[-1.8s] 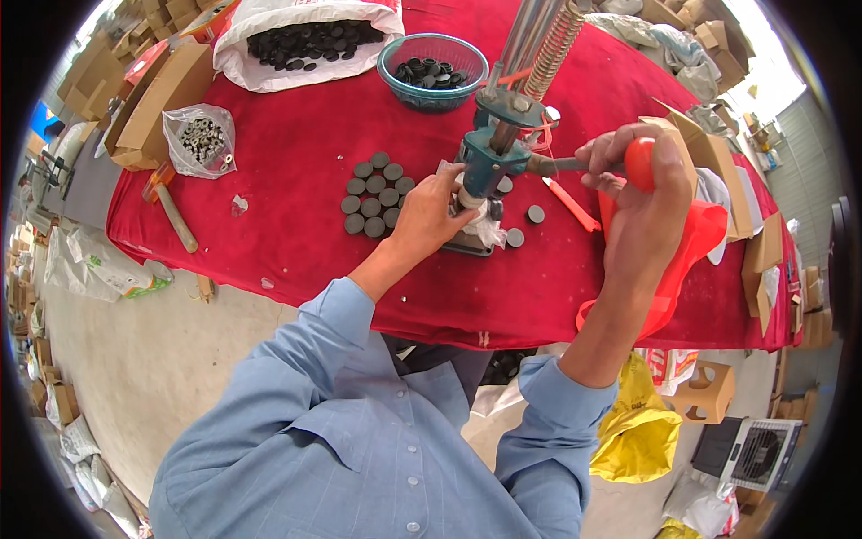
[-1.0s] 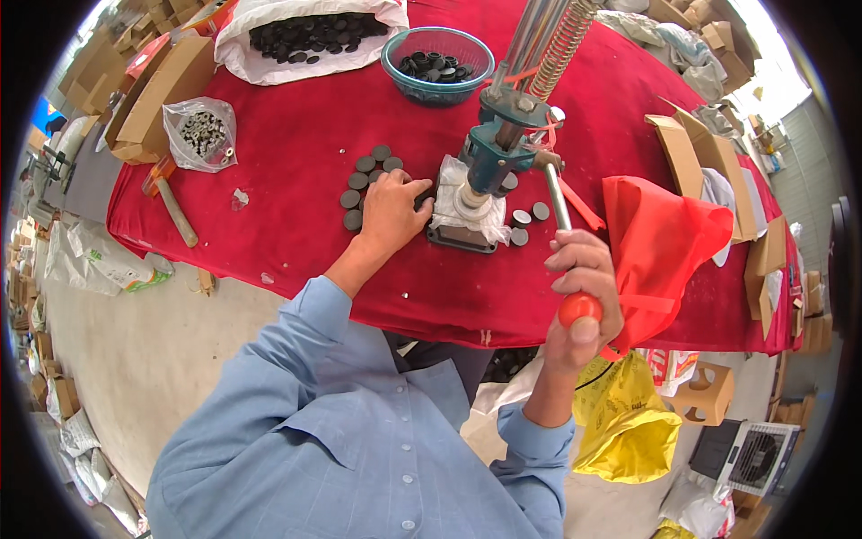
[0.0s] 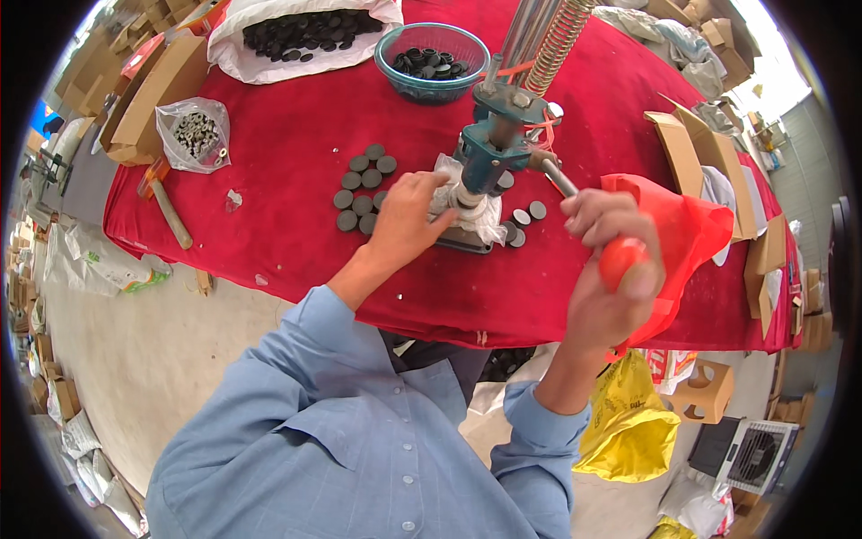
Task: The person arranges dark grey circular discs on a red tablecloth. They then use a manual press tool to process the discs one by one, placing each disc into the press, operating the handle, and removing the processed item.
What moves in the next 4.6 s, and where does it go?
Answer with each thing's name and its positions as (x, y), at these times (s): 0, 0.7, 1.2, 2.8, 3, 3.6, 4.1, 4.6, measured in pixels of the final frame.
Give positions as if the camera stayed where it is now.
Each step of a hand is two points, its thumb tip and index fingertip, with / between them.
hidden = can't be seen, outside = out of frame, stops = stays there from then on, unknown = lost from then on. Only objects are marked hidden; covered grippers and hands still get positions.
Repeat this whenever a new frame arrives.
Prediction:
press lever with red ball knob: (624, 263) (628, 249) (604, 292) (557, 325) (618, 264) (594, 301) (587, 306) (626, 252)
dark grey disc: (381, 199) (431, 199) hidden hidden hidden hidden hidden hidden
dark grey disc: (387, 164) (387, 164) (387, 164) (387, 164) (387, 164) (406, 180) (421, 193) hidden
left hand: (451, 213)/(443, 180) (432, 213)/(430, 182) (453, 213)/(450, 180) (392, 216)/(397, 191) (438, 214)/(433, 174) (426, 183)/(426, 158) (430, 205)/(420, 161) (465, 204)/(455, 161)
right hand: (639, 271)/(585, 233) (646, 250)/(589, 222) (613, 308)/(568, 266) (559, 343)/(533, 299) (636, 266)/(581, 238) (603, 324)/(559, 276) (594, 320)/(556, 275) (644, 256)/(584, 235)

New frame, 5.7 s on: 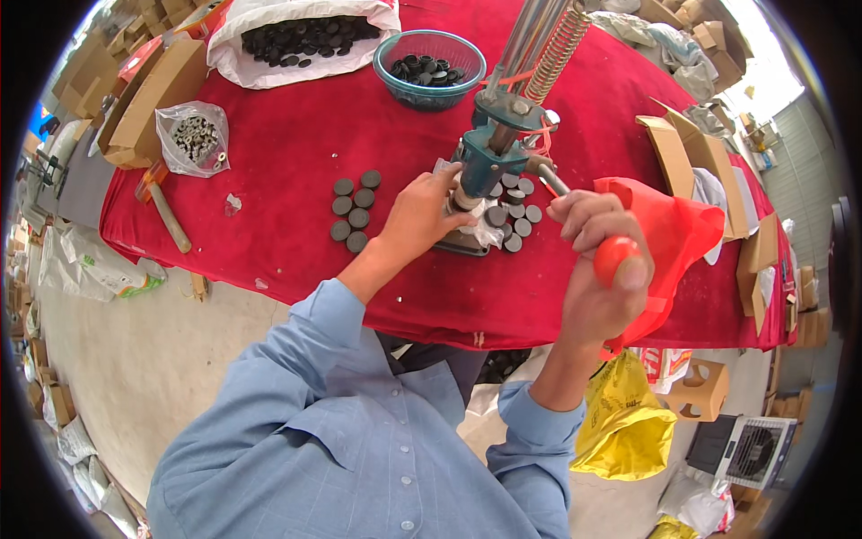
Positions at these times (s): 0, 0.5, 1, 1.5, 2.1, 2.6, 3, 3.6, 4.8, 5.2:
press lever with red ball knob: (617, 260) (554, 322) (635, 197) (543, 330) (578, 302) (636, 203) (544, 334) (634, 213) (620, 259) (643, 204)
dark grey disc: (343, 187) (343, 187) (343, 187) (354, 187) (366, 187) hidden hidden hidden hidden hidden
dark grey disc: (364, 198) (364, 198) (364, 198) (364, 198) (364, 198) (364, 198) (402, 221) hidden hidden hidden
dark grey disc: (358, 218) (358, 218) (358, 218) (358, 218) (358, 218) (358, 218) (358, 218) (358, 218) (396, 219) hidden
left hand: (467, 211)/(455, 170) (377, 186)/(372, 168) (464, 214)/(458, 176) (365, 190)/(356, 175) (379, 187)/(380, 173) (474, 215)/(459, 166) (404, 230)/(403, 206) (471, 214)/(458, 161) (406, 231)/(402, 200) (468, 215)/(459, 167)
right hand: (634, 264)/(575, 241) (561, 336)/(532, 292) (661, 181)/(593, 185) (547, 346)/(521, 303) (582, 310)/(549, 276) (661, 192)/(593, 195) (548, 348)/(520, 302) (658, 206)/(588, 200) (639, 263)/(578, 231) (670, 195)/(598, 186)

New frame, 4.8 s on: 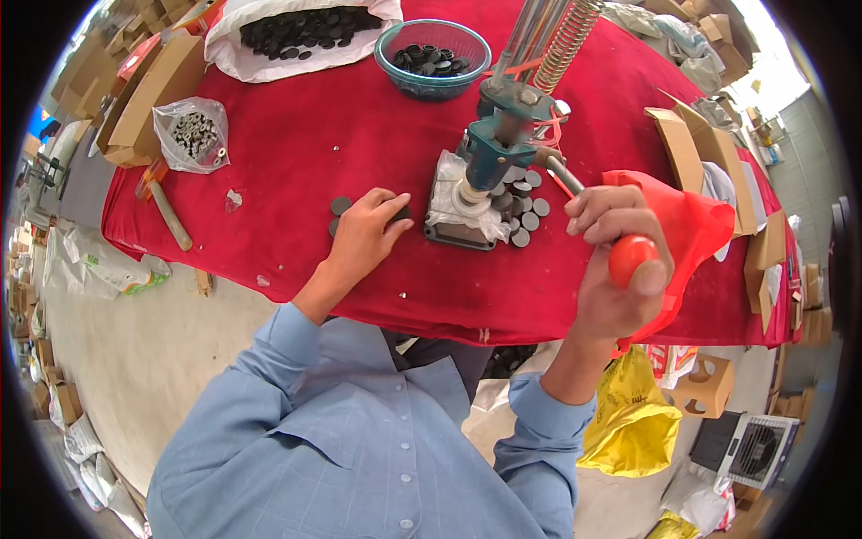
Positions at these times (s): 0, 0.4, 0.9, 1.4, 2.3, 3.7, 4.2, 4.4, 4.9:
press lever with red ball knob: (633, 260) (658, 202) (554, 330) (640, 236) (560, 325) (559, 324) (590, 299) (641, 232) (592, 309)
dark grey disc: (341, 206) (341, 206) (381, 200) (426, 195) hidden hidden hidden hidden hidden
dark grey disc: (335, 228) (335, 228) (335, 228) (335, 228) hidden (323, 230) (437, 201) (446, 198) hidden
left hand: (411, 225)/(407, 194) (474, 209)/(465, 159) (366, 207)/(358, 185) (431, 206)/(430, 181) (360, 262)/(364, 232) (346, 243)/(343, 219) (442, 212)/(431, 166) (455, 210)/(441, 164) (467, 214)/(450, 167)
right hand: (654, 265)/(590, 228) (686, 193)/(611, 181) (557, 349)/(532, 302) (659, 236)/(595, 212) (566, 348)/(533, 293) (564, 346)/(533, 295) (601, 313)/(558, 268) (658, 231)/(596, 212) (597, 330)/(558, 281)

